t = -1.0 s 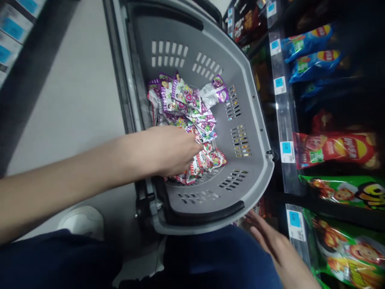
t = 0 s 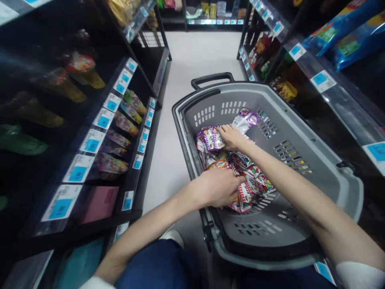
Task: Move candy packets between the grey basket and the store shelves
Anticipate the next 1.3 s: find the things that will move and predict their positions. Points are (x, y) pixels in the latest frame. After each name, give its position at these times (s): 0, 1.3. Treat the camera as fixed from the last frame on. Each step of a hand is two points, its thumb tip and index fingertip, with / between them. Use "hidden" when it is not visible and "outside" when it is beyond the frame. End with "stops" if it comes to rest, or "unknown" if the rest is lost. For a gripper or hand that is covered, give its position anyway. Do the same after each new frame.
purple grape candy packet: (212, 138) (191, 116)
left hand: (237, 191)/(239, 184) (217, 133)/(183, 102)
right hand: (225, 144)/(217, 129) (177, 129)/(182, 97)

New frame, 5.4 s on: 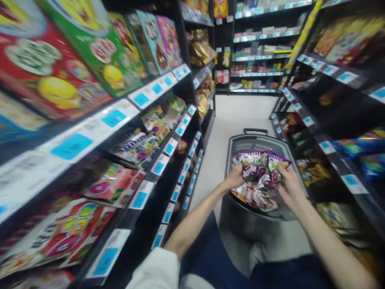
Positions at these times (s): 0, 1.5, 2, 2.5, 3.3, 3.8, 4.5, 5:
purple grape candy packet: (254, 167) hidden hidden (260, 177) (263, 168) (264, 168) (262, 170) (260, 170)

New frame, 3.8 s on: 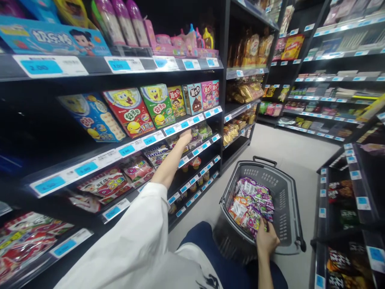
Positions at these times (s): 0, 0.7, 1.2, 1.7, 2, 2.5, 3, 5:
purple grape candy packet: (257, 223) (253, 222) (251, 221) (251, 222) (252, 220) (251, 219) (257, 226) (175, 195)
left hand: (191, 134)/(192, 129) (201, 139)/(198, 137) (199, 142)/(196, 140) (202, 141)/(199, 139) (200, 141)/(197, 140) (200, 140)/(198, 139) (210, 272)/(211, 266) (200, 190)/(204, 181)
right hand: (263, 218)/(264, 221) (262, 218)/(263, 221) (262, 218)/(263, 222) (262, 218)/(264, 222) (263, 218)/(266, 221) (262, 218)/(264, 221) (274, 219)/(276, 226) (251, 223)/(251, 213)

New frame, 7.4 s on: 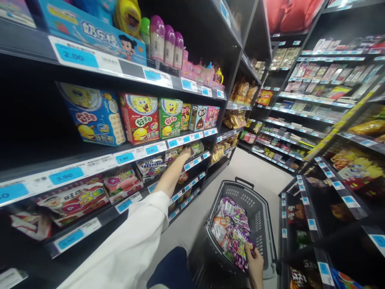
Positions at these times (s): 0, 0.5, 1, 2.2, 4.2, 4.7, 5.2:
purple grape candy packet: (241, 246) (240, 246) (240, 249) (221, 191) hidden (189, 150) hidden

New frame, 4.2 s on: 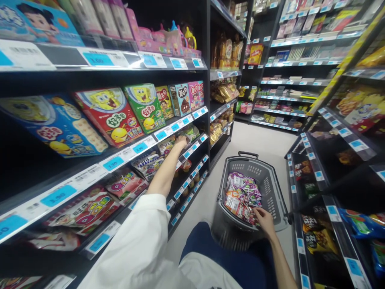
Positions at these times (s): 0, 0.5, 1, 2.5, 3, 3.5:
red and white candy packet: (250, 214) (249, 214) (248, 214) (242, 225) (242, 230) (245, 230)
right hand: (253, 208)/(252, 209) (253, 208)/(252, 210) (253, 207)/(252, 210) (244, 230)/(244, 231) (241, 236)/(240, 237) (243, 235)/(242, 235)

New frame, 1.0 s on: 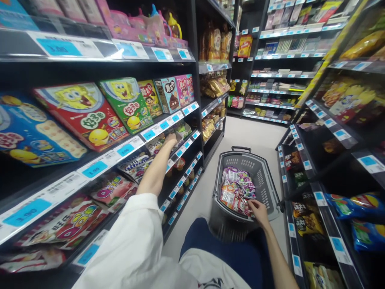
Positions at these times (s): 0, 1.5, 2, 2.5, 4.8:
red and white candy packet: (244, 206) (238, 217) (238, 222) (241, 222) (262, 221)
right hand: (248, 200)/(247, 202) (240, 222)/(241, 224) (237, 228)/(237, 229) (239, 227)/(238, 227) (262, 225)/(261, 220)

